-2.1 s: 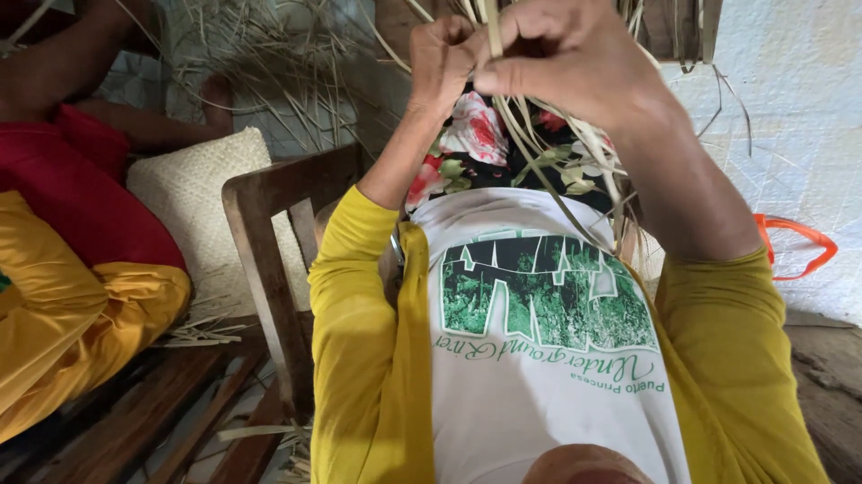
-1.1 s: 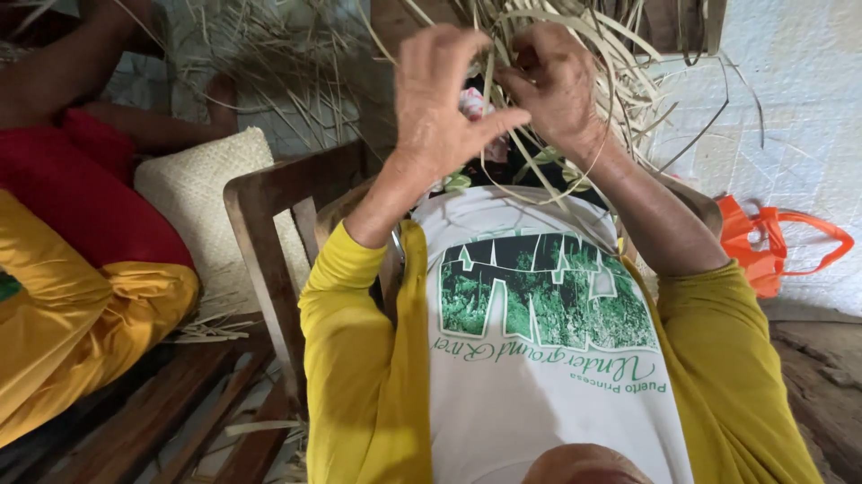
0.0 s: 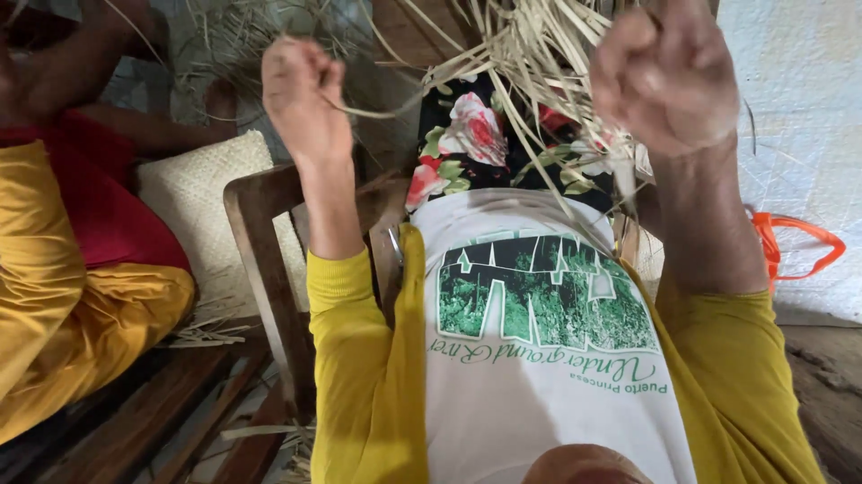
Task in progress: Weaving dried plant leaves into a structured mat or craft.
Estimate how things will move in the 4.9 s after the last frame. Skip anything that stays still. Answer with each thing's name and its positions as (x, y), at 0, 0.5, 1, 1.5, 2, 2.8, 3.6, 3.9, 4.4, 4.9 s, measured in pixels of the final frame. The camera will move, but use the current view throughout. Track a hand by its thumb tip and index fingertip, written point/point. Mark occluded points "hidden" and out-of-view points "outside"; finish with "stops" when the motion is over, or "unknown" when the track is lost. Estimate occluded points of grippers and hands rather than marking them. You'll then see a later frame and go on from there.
partly woven dried leaf craft with loose strips: (519, 40) (518, 31) (511, 36) (500, 52) (503, 54) (511, 40) (508, 63) (506, 67) (510, 51) (513, 48)
left hand: (303, 61)/(308, 56) (487, 57)/(464, 43) (477, 38)/(457, 45) (474, 41)/(462, 45) (469, 40)/(460, 49) (476, 52)/(480, 56) (482, 56)/(485, 51) (467, 60)/(468, 68) (474, 45)/(483, 43) (484, 46)/(474, 66)
right hand: (625, 76)/(637, 14) (504, 62)/(507, 54) (505, 80)/(507, 83) (484, 26)/(494, 24) (475, 20)/(480, 30) (510, 69)/(501, 85) (504, 62)/(486, 51) (487, 47)/(510, 53) (493, 58)/(490, 66) (505, 63)/(504, 71)

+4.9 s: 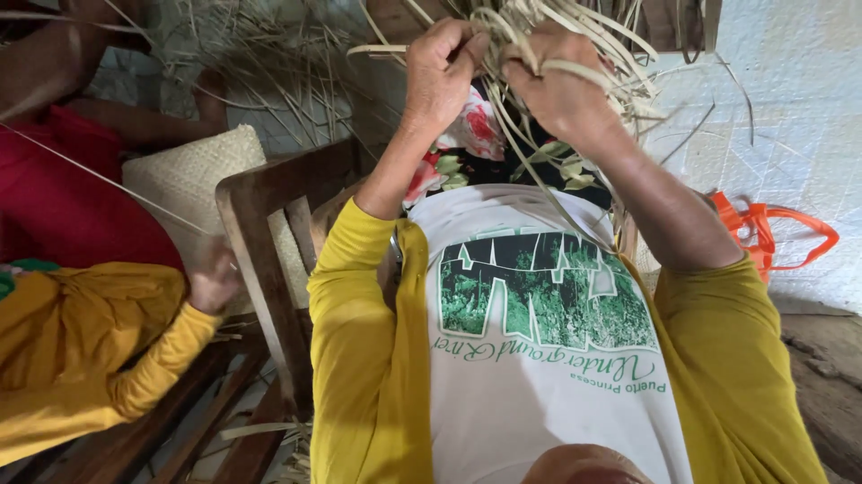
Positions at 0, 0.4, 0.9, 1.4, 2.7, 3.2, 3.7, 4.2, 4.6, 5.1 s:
partly woven dried leaf craft with loose strips: (512, 38) (513, 42) (508, 49) (527, 47) (512, 48) (505, 51) (503, 45) stops
left hand: (482, 36)/(472, 57) (487, 38)/(476, 53) (487, 43)/(469, 56) (487, 40)/(482, 51) (407, 13)/(413, 28) (451, 76)/(445, 88) (468, 104)/(480, 76) (471, 103)/(487, 73) (482, 106)/(483, 74) (447, 57)/(444, 55)
right hand: (504, 54)/(502, 62) (512, 62)/(504, 76) (516, 49)/(490, 42) (640, 25)/(722, 64) (504, 84)/(520, 103) (503, 78)/(529, 95) (507, 79)/(509, 88) (502, 78)/(510, 83) (488, 87)/(477, 71) (498, 73)/(489, 74)

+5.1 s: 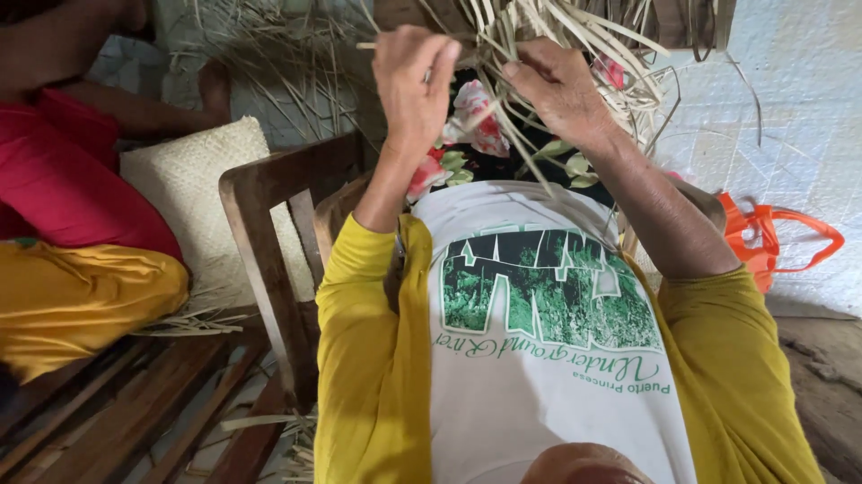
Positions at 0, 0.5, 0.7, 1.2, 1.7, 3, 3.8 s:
partly woven dried leaf craft with loose strips: (515, 35) (516, 40) (518, 40) (509, 50) (509, 53) (533, 25) (534, 32)
left hand: (455, 49)/(452, 48) (470, 46)/(463, 58) (476, 48)/(469, 58) (431, 63)/(435, 54) (459, 81)/(461, 69) (497, 39)/(478, 55) (505, 34)/(497, 27)
right hand: (506, 67)/(497, 68) (572, 104)/(591, 132) (667, 84)/(681, 96) (530, 39)/(531, 36) (525, 51)/(530, 59) (526, 61)/(525, 61) (541, 46)/(545, 36)

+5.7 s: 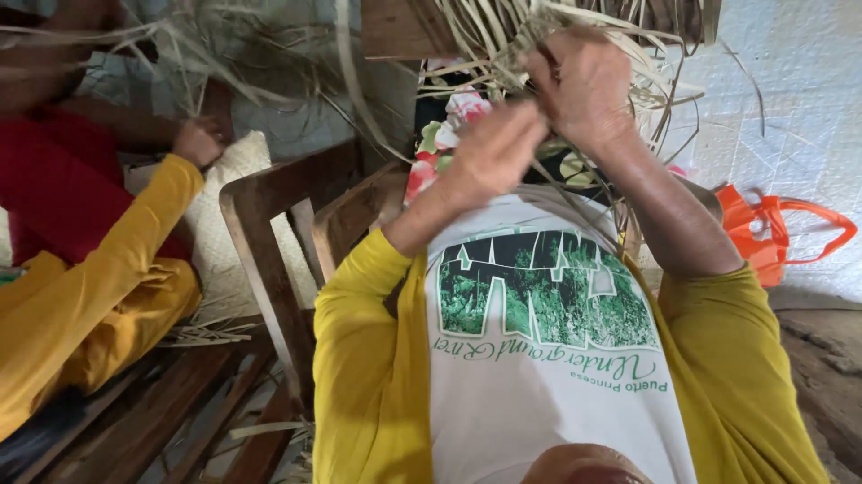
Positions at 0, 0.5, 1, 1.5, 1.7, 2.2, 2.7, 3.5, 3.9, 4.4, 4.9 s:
partly woven dried leaf craft with loose strips: (525, 43) (515, 47) (511, 46) (505, 51) (507, 51) (512, 59) (522, 54) (530, 52) (524, 51) (517, 68) (513, 53)
left hand: (531, 122)/(532, 132) (476, 61)/(470, 65) (471, 65)/(463, 67) (478, 50)/(480, 54) (480, 50)/(473, 62) (484, 52)/(493, 55) (484, 52)/(491, 57) (495, 67)/(497, 67) (484, 63)/(487, 61) (484, 59)/(464, 81) (477, 61)/(477, 79)
right hand: (530, 41)/(542, 54) (518, 50)/(545, 80) (486, 41)/(488, 54) (486, 35)/(492, 45) (494, 33)/(493, 48) (486, 28)/(511, 43) (492, 72)/(494, 83) (504, 88)/(507, 96) (507, 91)/(498, 101) (498, 50)/(490, 32) (505, 61)/(506, 68)

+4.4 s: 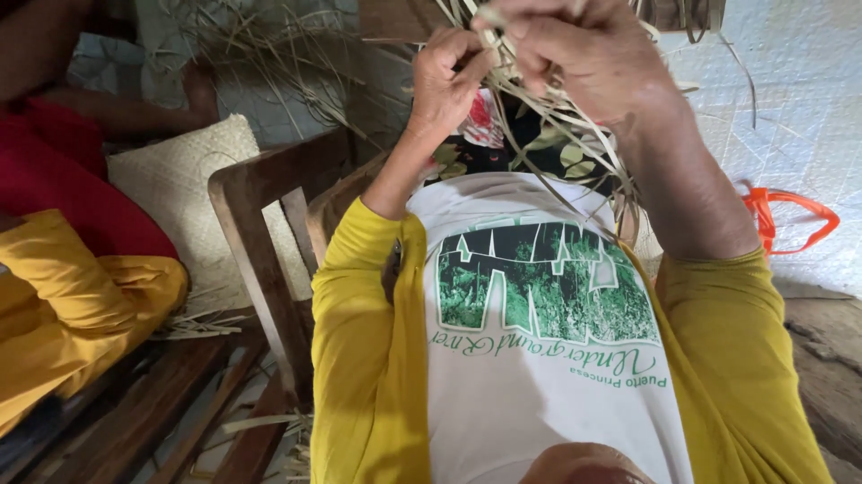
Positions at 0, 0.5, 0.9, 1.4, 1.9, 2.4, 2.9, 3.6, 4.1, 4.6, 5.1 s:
partly woven dried leaf craft with loose strips: (519, 56) (513, 41) (518, 40) (518, 45) (516, 54) (518, 55) (536, 33) (520, 40) (523, 37) (518, 34) (507, 28)
left hand: (483, 47)/(462, 69) (475, 49)/(476, 68) (481, 47)/(465, 67) (491, 48)/(466, 70) (488, 47)/(489, 56) (488, 47)/(474, 63) (494, 34)/(458, 54) outside (505, 42)/(508, 22) (499, 38)/(476, 46) (497, 29)/(483, 50)
right hand: (501, 37)/(494, 18) (505, 49)/(507, 56) (518, 43)/(528, 54) (525, 57)/(535, 67) (528, 61)/(515, 76) (528, 48)/(549, 61) (493, 100)/(507, 59) (537, 87)/(530, 97) (542, 87)/(536, 99) (520, 57)/(525, 49) (502, 31)/(500, 33)

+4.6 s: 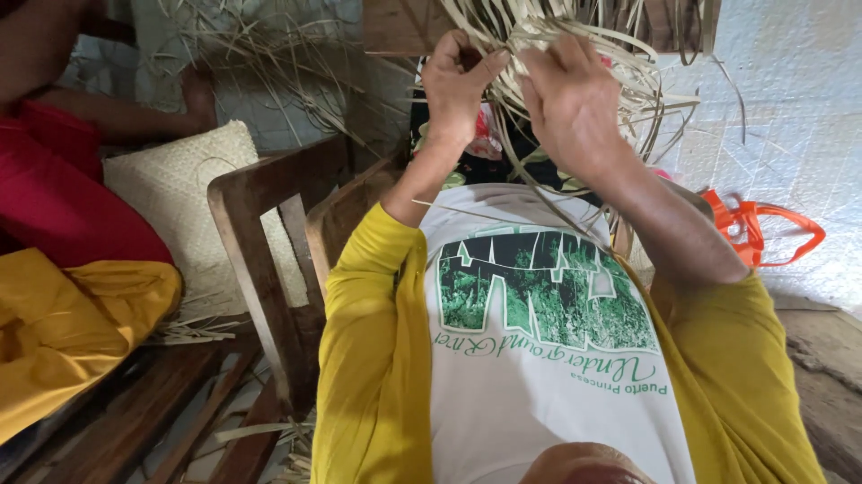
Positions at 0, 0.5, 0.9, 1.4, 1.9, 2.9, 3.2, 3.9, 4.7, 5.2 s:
partly woven dried leaf craft with loose strips: (523, 48) (512, 43) (511, 44) (509, 47) (537, 42) (496, 39) (483, 31) (483, 47) stops
left hand: (504, 52)/(481, 59) (502, 43)/(488, 63) (456, 43)/(454, 42) (340, 43)/(321, 63) (460, 61)/(445, 66) (435, 29)/(425, 41) (430, 25)/(424, 38) (439, 32)/(437, 44) (433, 15)/(433, 30) (431, 26)/(438, 28)
right hand: (524, 71)/(529, 63) (507, 45)/(505, 47) (506, 44)/(497, 50) (517, 42)/(497, 52) (514, 113)/(539, 76) (481, 104)/(492, 59) (467, 93)/(481, 47) (526, 138)/(506, 108) (542, 20)/(549, 25) unknown

